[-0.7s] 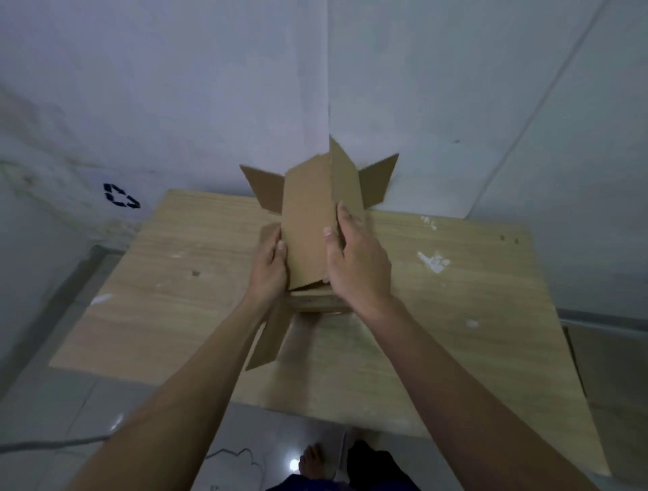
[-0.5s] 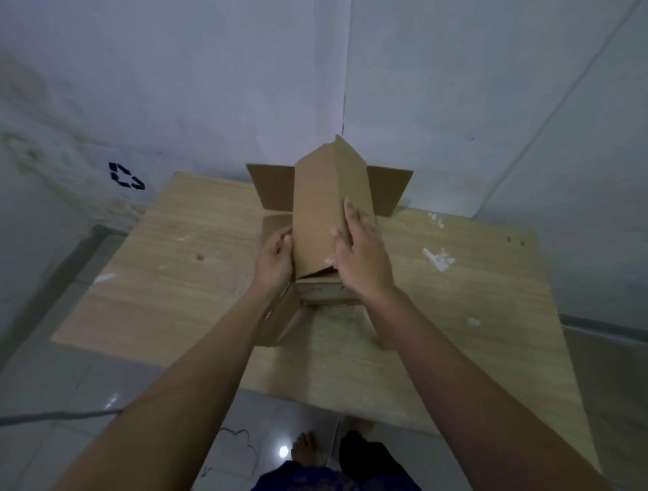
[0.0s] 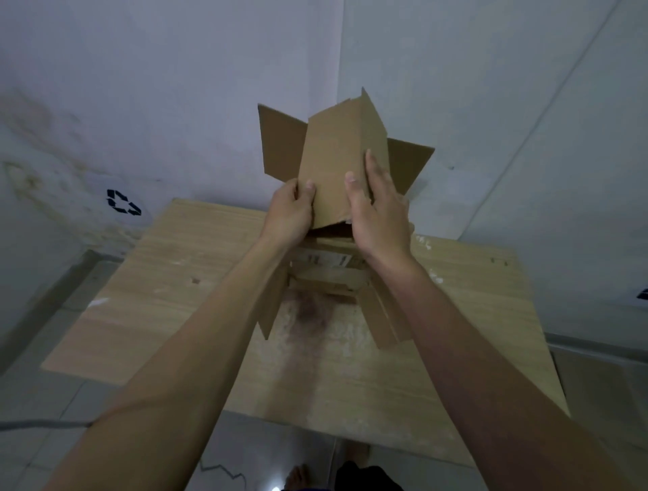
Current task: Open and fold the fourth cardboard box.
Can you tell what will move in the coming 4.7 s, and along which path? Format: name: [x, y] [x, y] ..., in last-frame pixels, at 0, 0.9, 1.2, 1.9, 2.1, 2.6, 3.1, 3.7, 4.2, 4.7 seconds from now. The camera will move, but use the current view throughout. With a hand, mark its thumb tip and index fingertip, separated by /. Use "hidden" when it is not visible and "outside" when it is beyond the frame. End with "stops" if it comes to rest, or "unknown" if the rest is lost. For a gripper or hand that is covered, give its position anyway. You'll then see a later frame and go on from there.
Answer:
brown cardboard box with tape and labels: [336, 208] [320, 251] [311, 243] [290, 260] [288, 278] [292, 325] [297, 298] [305, 293] [303, 297] [266, 277]
left hand: [310, 180]/[316, 188] [316, 267]/[280, 232] [276, 261]/[263, 260] [214, 285]/[186, 283] [207, 316]/[190, 310] [207, 377]/[193, 372] [212, 365]/[208, 350] [260, 287]/[251, 278] [263, 280]/[244, 256] [222, 246]/[198, 226]
right hand: [355, 171]/[374, 147] [359, 258]/[371, 220] [345, 272]/[358, 254] [311, 314]/[294, 278] [320, 331]/[295, 303] [327, 398]/[298, 371] [308, 370]/[307, 345] [331, 293]/[334, 292] [329, 300]/[366, 277] [296, 268]/[340, 243]

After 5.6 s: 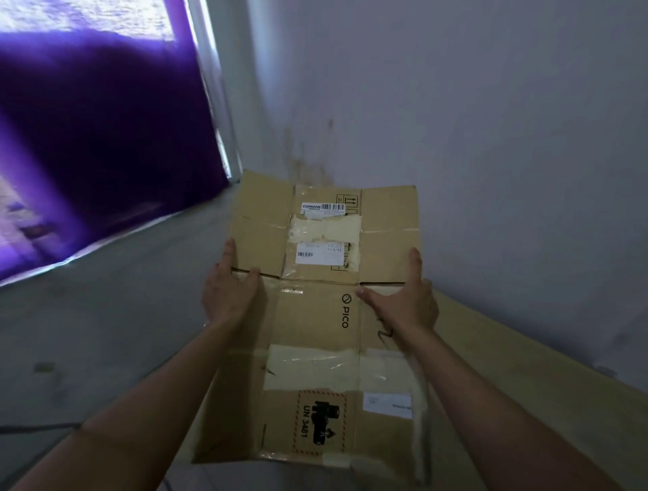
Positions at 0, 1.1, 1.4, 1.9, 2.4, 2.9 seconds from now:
brown cardboard box with tape and labels: [320, 304] [199, 276] [214, 278] [263, 335] [295, 346] [300, 352]
left hand: [256, 264]/[223, 236] [170, 257]/[164, 231] [194, 268]/[191, 242] [250, 317]/[258, 299] [285, 325]/[290, 314] [286, 344]/[289, 327]
right hand: [355, 286]/[415, 250] [233, 275]/[265, 263] [241, 283]/[269, 269] [282, 345]/[308, 338] [313, 351]/[330, 346] [310, 363]/[327, 357]

